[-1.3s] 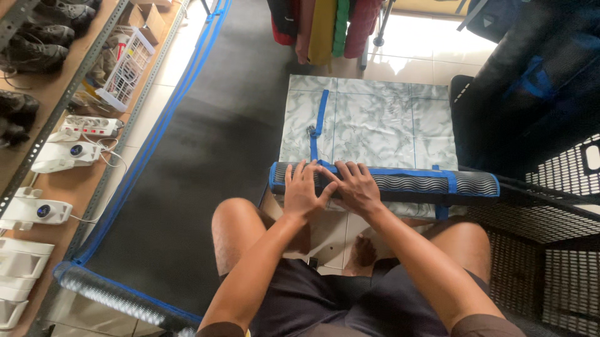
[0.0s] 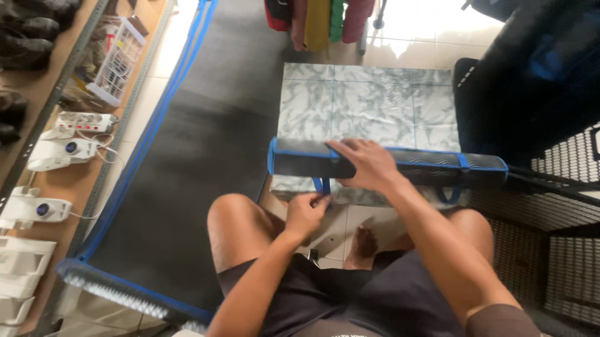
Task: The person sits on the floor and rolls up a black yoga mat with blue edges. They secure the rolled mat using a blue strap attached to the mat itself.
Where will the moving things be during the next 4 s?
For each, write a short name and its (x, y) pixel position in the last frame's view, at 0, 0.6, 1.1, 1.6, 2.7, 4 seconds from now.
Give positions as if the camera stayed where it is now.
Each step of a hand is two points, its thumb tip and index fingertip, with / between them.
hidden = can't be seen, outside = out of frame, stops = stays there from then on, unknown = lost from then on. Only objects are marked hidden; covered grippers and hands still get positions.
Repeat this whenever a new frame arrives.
left hand: (333, 198)/(328, 203) (328, 196)/(325, 192) (325, 193)/(317, 184) (326, 192)/(320, 183) (328, 189)/(322, 183) (326, 188)/(313, 176)
right hand: (341, 180)/(326, 140) (334, 188)/(320, 155) (335, 190)/(318, 160) stops

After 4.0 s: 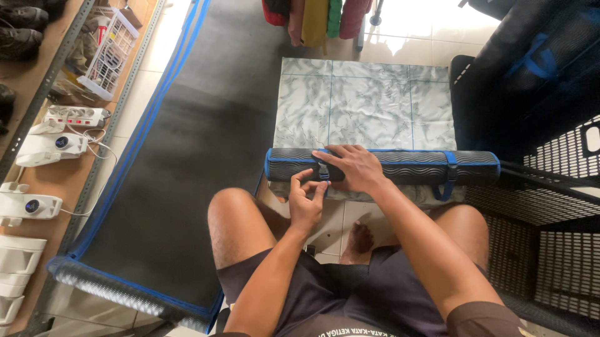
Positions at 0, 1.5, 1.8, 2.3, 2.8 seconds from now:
rolled black yoga mat with blue edges and straps: (382, 167) (377, 168) (366, 166) stops
left hand: (324, 182)/(311, 170) (279, 148)/(264, 143) (268, 143)/(252, 148) (270, 150)/(252, 154) (271, 150)/(256, 153)
right hand: (333, 185)/(318, 155) (389, 161)/(398, 150) (464, 164)/(486, 152) (467, 162)/(479, 160) (471, 164)/(486, 156)

